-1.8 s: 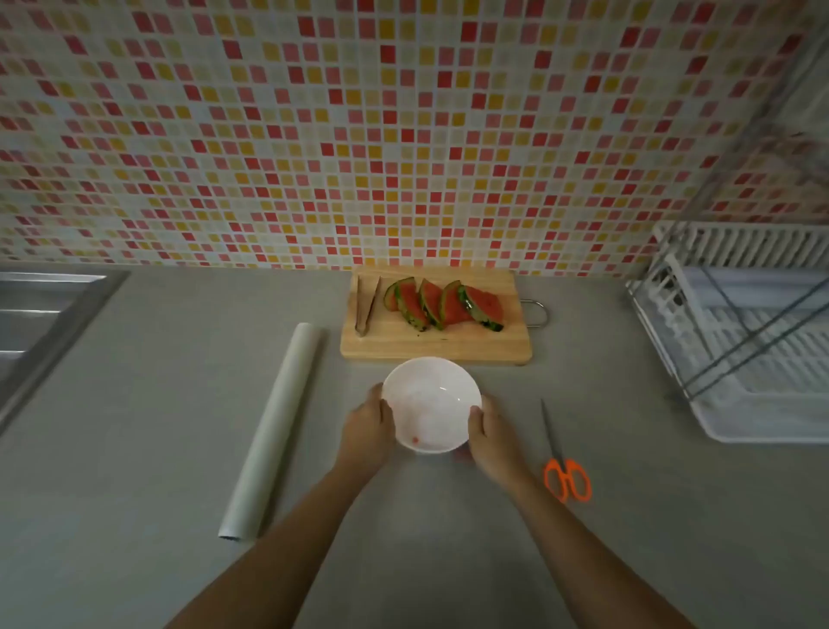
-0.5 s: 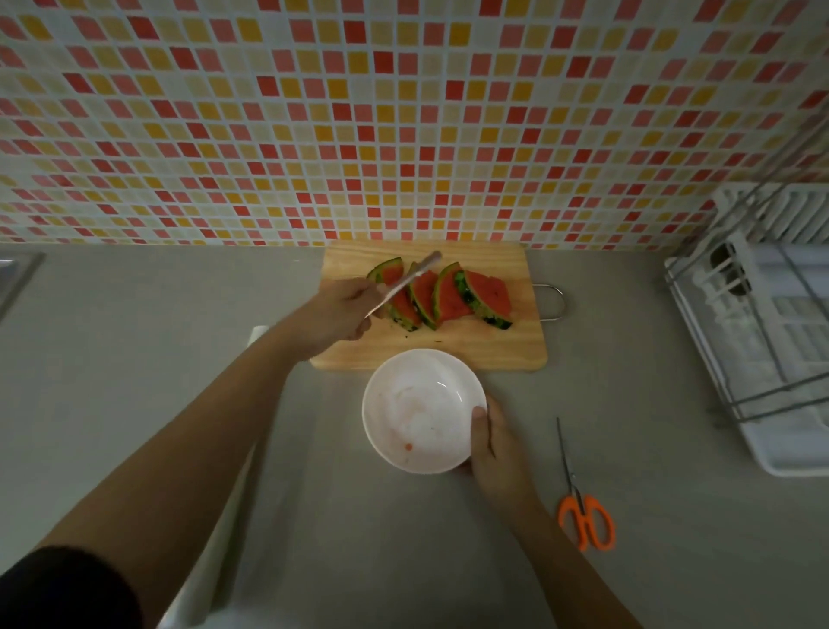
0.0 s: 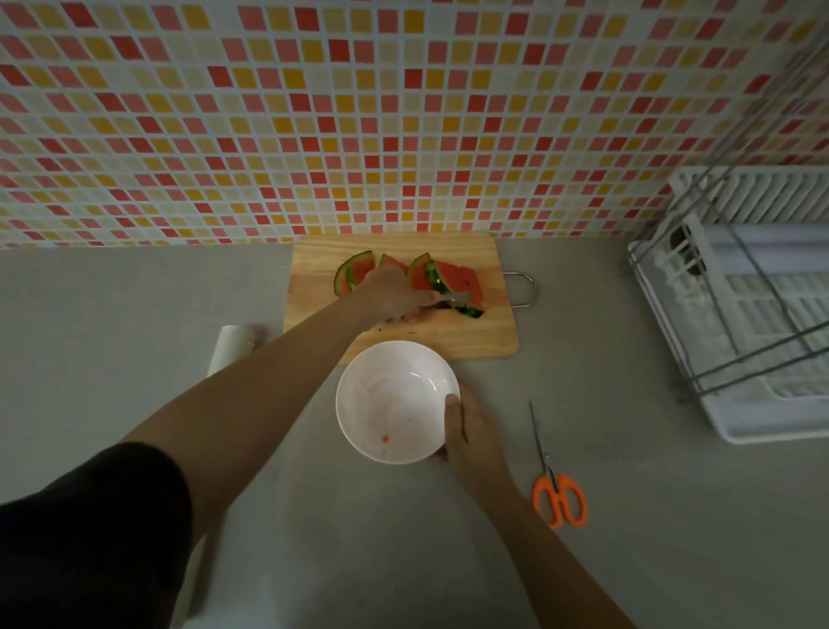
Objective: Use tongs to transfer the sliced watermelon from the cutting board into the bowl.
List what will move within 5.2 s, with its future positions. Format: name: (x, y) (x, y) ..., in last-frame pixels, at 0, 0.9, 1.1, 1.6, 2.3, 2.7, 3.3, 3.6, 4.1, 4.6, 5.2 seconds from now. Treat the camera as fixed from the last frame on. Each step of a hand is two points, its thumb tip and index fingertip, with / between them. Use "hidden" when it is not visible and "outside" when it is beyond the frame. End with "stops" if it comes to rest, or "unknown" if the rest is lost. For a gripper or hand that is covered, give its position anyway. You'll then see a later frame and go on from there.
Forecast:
metal tongs: (438, 300) (363, 402) (364, 414) (364, 350) (391, 290) (387, 283) (365, 286) (354, 407) (360, 379) (388, 323) (374, 314)
watermelon slice with dark rind: (457, 288) (397, 412) (397, 434) (367, 468) stops
watermelon slice: (421, 272) (421, 272) (421, 272) (421, 272) (428, 285) (427, 282) (409, 286) (393, 419) (371, 465) stops
watermelon slice: (392, 266) (392, 266) (392, 266) (392, 266) (392, 266) (392, 266) (392, 266) (392, 266) (392, 266) (392, 266) (397, 283)
left hand: (439, 295)/(414, 318) (349, 395)/(326, 404) (369, 399)/(332, 412) (358, 331)/(327, 354) (389, 286)/(365, 318) (386, 283)/(372, 312) (342, 304)/(341, 327) (330, 419)/(329, 453) (361, 361)/(312, 404) (380, 317)/(370, 344) (358, 317)/(353, 345)
right hand: (447, 395)/(440, 377) (452, 392)/(433, 386) (450, 392)/(434, 380) (445, 368)/(443, 351) (459, 376)/(458, 374) (460, 375)/(459, 379) (460, 372)/(455, 392) stops

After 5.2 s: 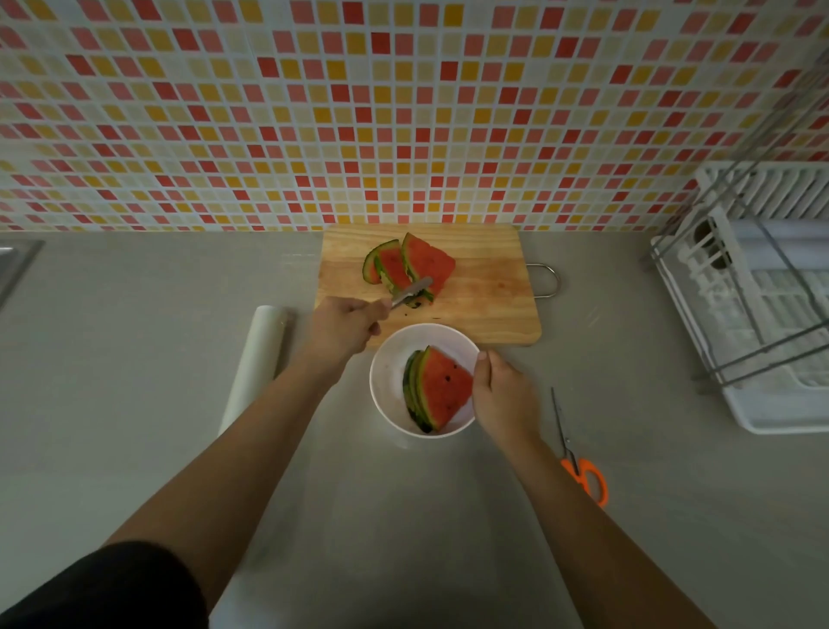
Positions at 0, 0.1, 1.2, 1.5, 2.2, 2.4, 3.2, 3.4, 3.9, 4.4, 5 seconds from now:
metal tongs: (404, 294) (400, 313) (367, 305) (377, 294) (418, 371) (378, 333) (351, 287) (362, 348) (383, 397) (342, 299) (354, 265)
watermelon slice: (427, 266) (432, 276) (459, 374) stops
watermelon slice: (394, 271) (394, 271) (394, 271) (402, 279) (440, 369) (441, 381) stops
small watermelon slice: (372, 267) (372, 267) (372, 267) (372, 267) (372, 267) (372, 267) (386, 270) (401, 326) (413, 370) (410, 391) (410, 391)
left hand: (388, 298)/(382, 325) (378, 324)/(368, 354) (357, 302)/(352, 333) (365, 297)/(366, 320) (405, 362)/(373, 395) (374, 324)/(334, 358) (333, 299)/(340, 320) (341, 362)/(343, 387) (386, 413)/(373, 435) (343, 307)/(339, 334) (370, 271)/(332, 261)

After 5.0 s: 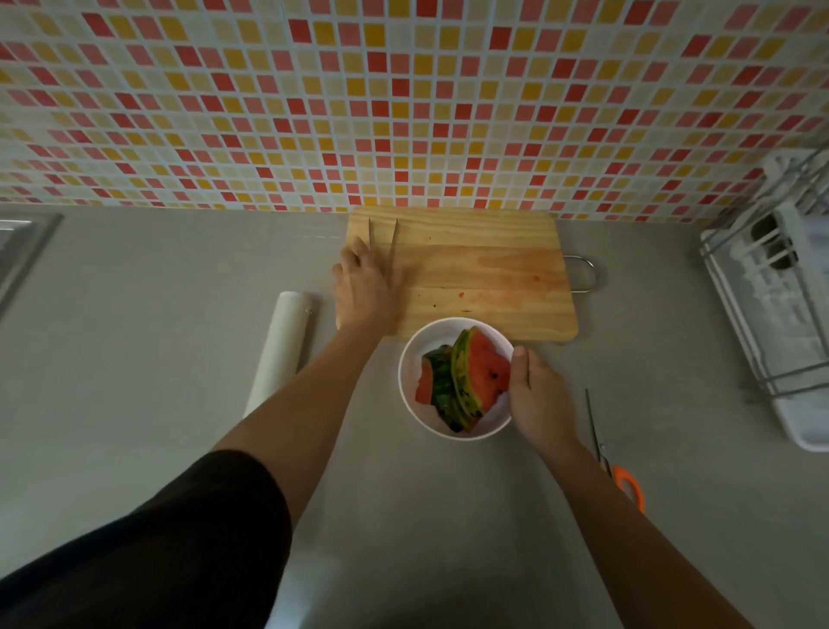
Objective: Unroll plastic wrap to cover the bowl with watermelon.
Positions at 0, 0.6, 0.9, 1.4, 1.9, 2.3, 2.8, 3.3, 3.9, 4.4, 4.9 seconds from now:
white bowl: (459, 379) (460, 394) (456, 454) (455, 459) (453, 459) (449, 469) (456, 470) stops
roll of plastic wrap: (262, 411) (262, 411) (262, 411) (262, 411) (276, 423) (276, 424) (417, 411) (472, 441) (468, 427) (484, 381) (461, 364)
left hand: (399, 259)/(358, 247) (402, 352)/(413, 364) (399, 415)/(407, 413) (235, 393)/(251, 394) (283, 404)/(279, 417) (275, 403)/(288, 414) (401, 355)/(449, 358) (488, 423)/(503, 404) (484, 422)/(507, 394) (485, 408)/(509, 331) (465, 366)/(521, 363)
right hand: (518, 348)/(507, 369) (516, 369)/(501, 380) (517, 416)/(503, 424) (519, 426)/(505, 432) (519, 427)/(506, 431) (521, 425)/(508, 429) (577, 283)/(545, 267) (636, 216)/(630, 212) (657, 254)/(701, 198) (658, 307)/(646, 315) (529, 396)/(528, 391)

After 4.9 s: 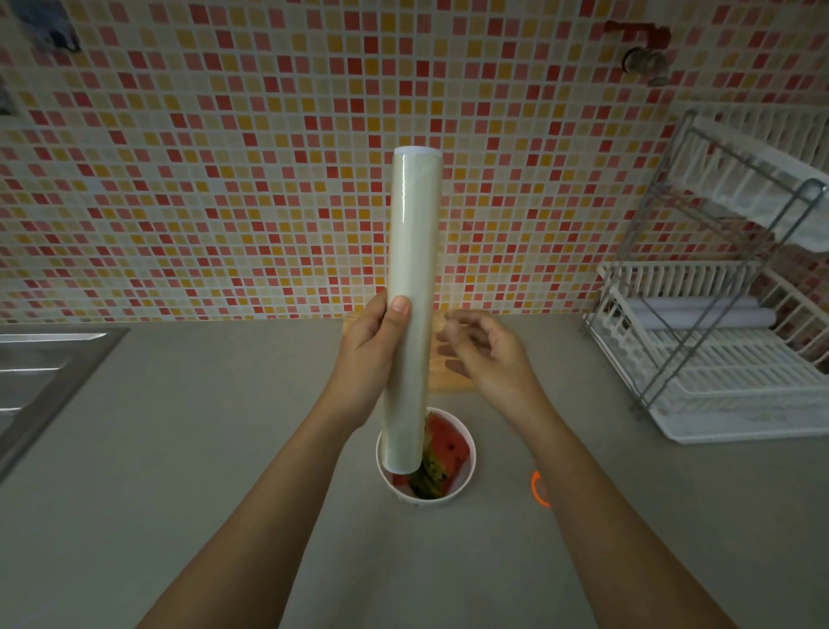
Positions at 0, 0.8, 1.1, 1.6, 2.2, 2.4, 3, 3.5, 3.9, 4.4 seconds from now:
roll of plastic wrap: (409, 310) (411, 293) (408, 302) (407, 300) (420, 346) (416, 374) (421, 415) (430, 427) (424, 418) (427, 412)
left hand: (407, 294)/(428, 297) (402, 274)/(427, 286) (393, 278)/(404, 289) (390, 272)/(404, 290) (418, 312)/(422, 323) (408, 330)/(422, 333) (431, 363)/(424, 373) (442, 376)/(430, 386) (437, 375)/(427, 386) (413, 363)/(423, 362)
right hand: (441, 329)/(440, 327) (435, 391)/(435, 391) (441, 402)/(441, 412) (438, 417)/(437, 420) (447, 300)/(433, 321) (451, 323)/(445, 350) (475, 356)/(468, 384) (472, 276)/(469, 281) (456, 365)/(448, 386) (487, 371)/(486, 395)

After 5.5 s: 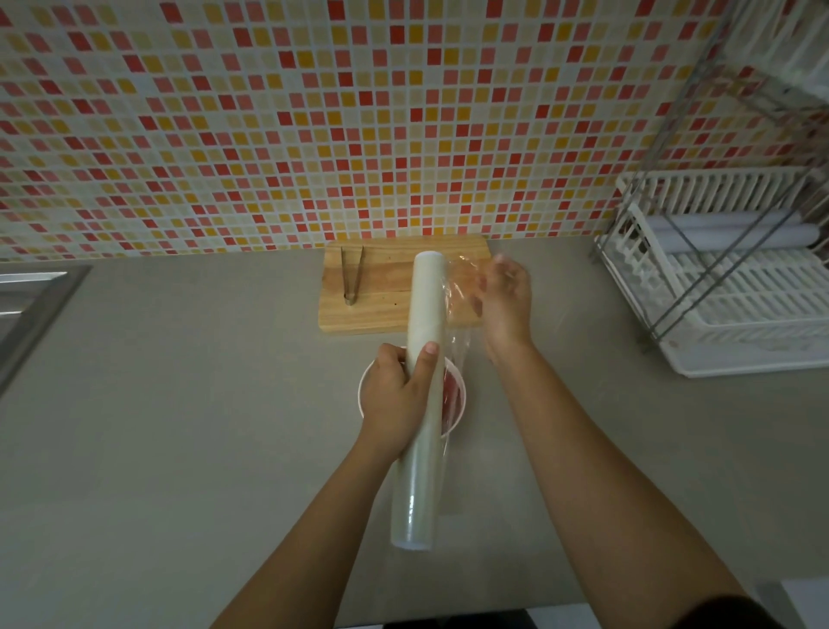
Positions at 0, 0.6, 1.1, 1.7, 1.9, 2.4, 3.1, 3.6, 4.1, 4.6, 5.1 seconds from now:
roll of plastic wrap: (421, 398) (421, 401) (417, 405) (409, 392) (417, 396) (410, 356) (424, 381) (421, 394) (418, 396) (424, 397) (417, 393)
left hand: (429, 341)/(412, 360) (427, 347)/(415, 362) (422, 348)/(412, 366) (393, 340)/(414, 361) (437, 346)/(415, 356) (430, 318)/(401, 331) (433, 331)/(413, 348) (431, 344)/(411, 359) (429, 345)/(409, 360) (435, 345)/(418, 361) (414, 338)/(414, 360)
right hand: (494, 255)/(485, 261) (485, 310)/(471, 325) (472, 255)/(465, 270) (478, 343)/(465, 361) (489, 342)/(476, 359) (455, 358)/(426, 379) (454, 273)/(445, 288) (447, 254)/(441, 277) (444, 273)/(441, 292) (493, 267)/(477, 274) (469, 311)/(450, 336)

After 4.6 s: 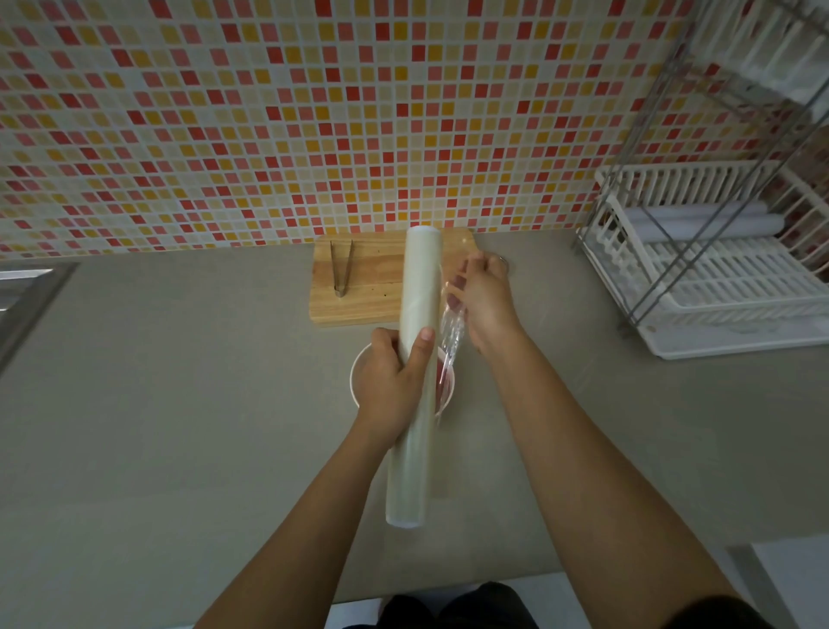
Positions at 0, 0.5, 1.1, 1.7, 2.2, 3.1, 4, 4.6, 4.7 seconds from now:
white bowl: (403, 380) (403, 380) (403, 380) (403, 380) (403, 380) (403, 380) (401, 376) (419, 370) (415, 370)
roll of plastic wrap: (414, 376) (407, 372) (413, 379) (385, 385) (368, 386) (348, 389) (350, 393) (355, 383) (352, 379)
left hand: (424, 325)/(408, 343) (404, 319)/(404, 342) (420, 332)/(418, 350) (387, 343)/(390, 354) (372, 347)/(368, 355) (353, 354)/(341, 356) (352, 352)/(346, 354) (364, 350)/(346, 352) (357, 346)/(345, 346)
right hand: (478, 252)/(463, 259) (456, 295)/(438, 319) (497, 318)/(483, 335) (495, 325)/(484, 342) (483, 333)/(472, 345) (452, 342)/(447, 351) (449, 344)/(434, 334) (467, 344)/(450, 357) (468, 344)/(452, 356)

